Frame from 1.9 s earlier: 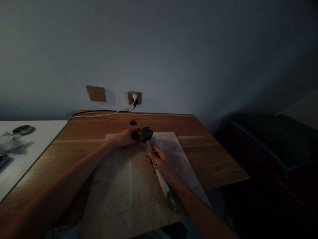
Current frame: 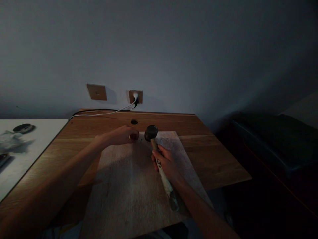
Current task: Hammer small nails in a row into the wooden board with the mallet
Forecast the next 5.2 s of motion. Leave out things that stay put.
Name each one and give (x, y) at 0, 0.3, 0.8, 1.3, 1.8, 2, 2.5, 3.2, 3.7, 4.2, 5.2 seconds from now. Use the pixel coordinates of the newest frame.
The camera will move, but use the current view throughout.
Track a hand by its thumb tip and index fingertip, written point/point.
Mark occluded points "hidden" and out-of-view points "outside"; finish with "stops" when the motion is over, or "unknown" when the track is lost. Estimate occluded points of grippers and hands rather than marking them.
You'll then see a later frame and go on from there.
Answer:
black rubber mallet with pale handle: (160, 167) (160, 168) (156, 165) (149, 169) (150, 168) (150, 169) (150, 169) (163, 160) (161, 162) (160, 163) (159, 164)
left hand: (132, 140)/(136, 142) (135, 141)/(137, 142) (135, 142)/(139, 138) (132, 142)/(138, 138) (132, 142)/(140, 137) (132, 142)/(140, 137) (132, 143)/(138, 138) (143, 155)/(146, 153) (134, 145)/(137, 146) (129, 151)/(136, 148) (124, 138)/(129, 139)
right hand: (152, 150)/(153, 154) (151, 151)/(152, 155) (145, 148)/(146, 152) (140, 152)/(142, 156) (141, 152)/(143, 156) (141, 153)/(143, 157) (141, 153)/(143, 157) (160, 142)/(159, 142) (157, 143)/(155, 143) (156, 143)/(155, 143) (153, 146)/(153, 147)

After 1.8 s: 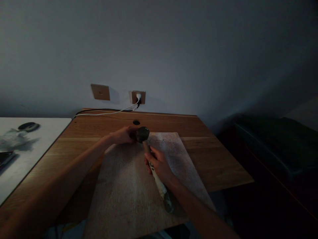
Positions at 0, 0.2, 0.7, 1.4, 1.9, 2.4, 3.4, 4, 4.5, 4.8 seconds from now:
black rubber mallet with pale handle: (153, 169) (153, 170) (154, 170) (166, 161) (164, 163) (164, 163) (162, 165) (161, 165) (155, 168) (149, 169)
left hand: (135, 142)/(142, 137) (135, 142)/(142, 138) (135, 143)/(141, 139) (146, 156)/(149, 153) (137, 145)/(140, 146) (132, 151)/(139, 148) (127, 138)/(132, 139) (131, 141)/(133, 141) stops
right hand: (144, 153)/(146, 157) (144, 153)/(146, 157) (145, 153)/(146, 157) (163, 143)/(162, 142) (161, 143)/(159, 143) (160, 143)/(158, 143) (157, 146)/(156, 148) (155, 147)/(154, 146) (146, 152)/(148, 156) (141, 155)/(142, 157)

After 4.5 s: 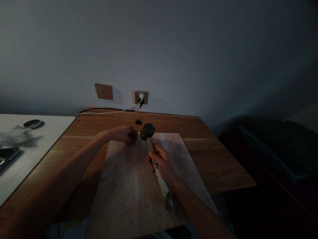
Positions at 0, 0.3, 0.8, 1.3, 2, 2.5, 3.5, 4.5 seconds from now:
black rubber mallet with pale handle: (157, 167) (152, 168) (152, 169) (152, 169) (151, 169) (162, 162) (170, 161) (169, 161)
small metal nail: hidden hidden hidden hidden hidden hidden (155, 148) (129, 139)
left hand: (133, 143)/(133, 142) (133, 143)/(134, 141) (132, 143)/(134, 141) (132, 142)/(134, 142) (132, 143)/(134, 142) (137, 142)/(137, 139) (150, 153)/(150, 155) (123, 140)/(128, 142)
right hand: (149, 151)/(150, 155) (143, 154)/(144, 157) (143, 155)/(143, 157) (143, 156)/(142, 157) (143, 157)/(142, 157) (155, 148)/(155, 149) (166, 143)/(164, 140) (164, 145)/(162, 140)

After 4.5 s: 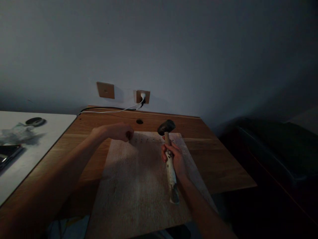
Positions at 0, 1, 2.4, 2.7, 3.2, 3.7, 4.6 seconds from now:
black rubber mallet with pale handle: (170, 161) (154, 165) (148, 164) (144, 167) (146, 166) (144, 167) (163, 185)
left hand: (125, 139)/(129, 141) (129, 143)/(130, 140) (128, 142)/(130, 140) (128, 145)/(133, 139) (128, 142)/(131, 141) (127, 145)/(133, 138) (129, 137)/(130, 132)
right hand: (165, 144)/(163, 140) (145, 151)/(144, 151) (141, 151)/(141, 152) (136, 156)/(136, 156) (138, 154)/(137, 153) (136, 156)/(135, 156) (168, 162)/(166, 163)

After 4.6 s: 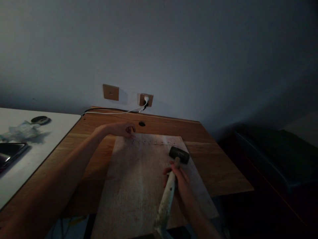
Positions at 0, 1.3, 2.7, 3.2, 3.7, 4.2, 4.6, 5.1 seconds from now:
black rubber mallet with pale handle: (170, 184) (156, 178) (224, 163) (224, 163) (224, 163) (224, 163) (158, 177) (162, 179)
light wooden board: (150, 177) (150, 177) (198, 164) (201, 162) (194, 164) (151, 172) (145, 173) (149, 174)
left hand: (133, 138)/(134, 133) (126, 134)/(124, 134) (163, 139)/(163, 134) (170, 135)/(169, 130) (164, 136)/(163, 131) (127, 131)/(124, 129) (131, 142)/(134, 138) (126, 144)/(132, 138)
right hand: (172, 163)/(169, 165) (156, 183)/(150, 176) (200, 201)/(200, 179) (249, 184)/(253, 181) (252, 187)/(253, 188) (221, 192)/(217, 186) (171, 173)/(161, 164) (183, 170)/(168, 164)

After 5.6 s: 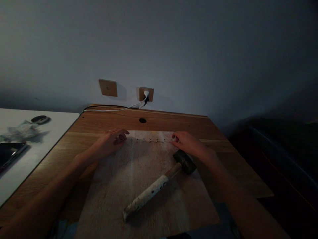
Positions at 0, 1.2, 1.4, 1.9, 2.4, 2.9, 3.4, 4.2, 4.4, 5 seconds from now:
left hand: (122, 141)/(128, 136) (129, 140)/(132, 140) (130, 140)/(133, 140) (129, 140)/(132, 140) (130, 140)/(133, 140) (130, 139)/(133, 143) (135, 138)/(136, 140) (135, 140)/(139, 142) stops
right hand: (173, 141)/(172, 141) (166, 139)/(164, 140) (165, 139)/(162, 141) (164, 141)/(162, 141) (164, 141)/(163, 142) (164, 141)/(162, 142) (161, 141)/(158, 142) (157, 140)/(156, 143) stops

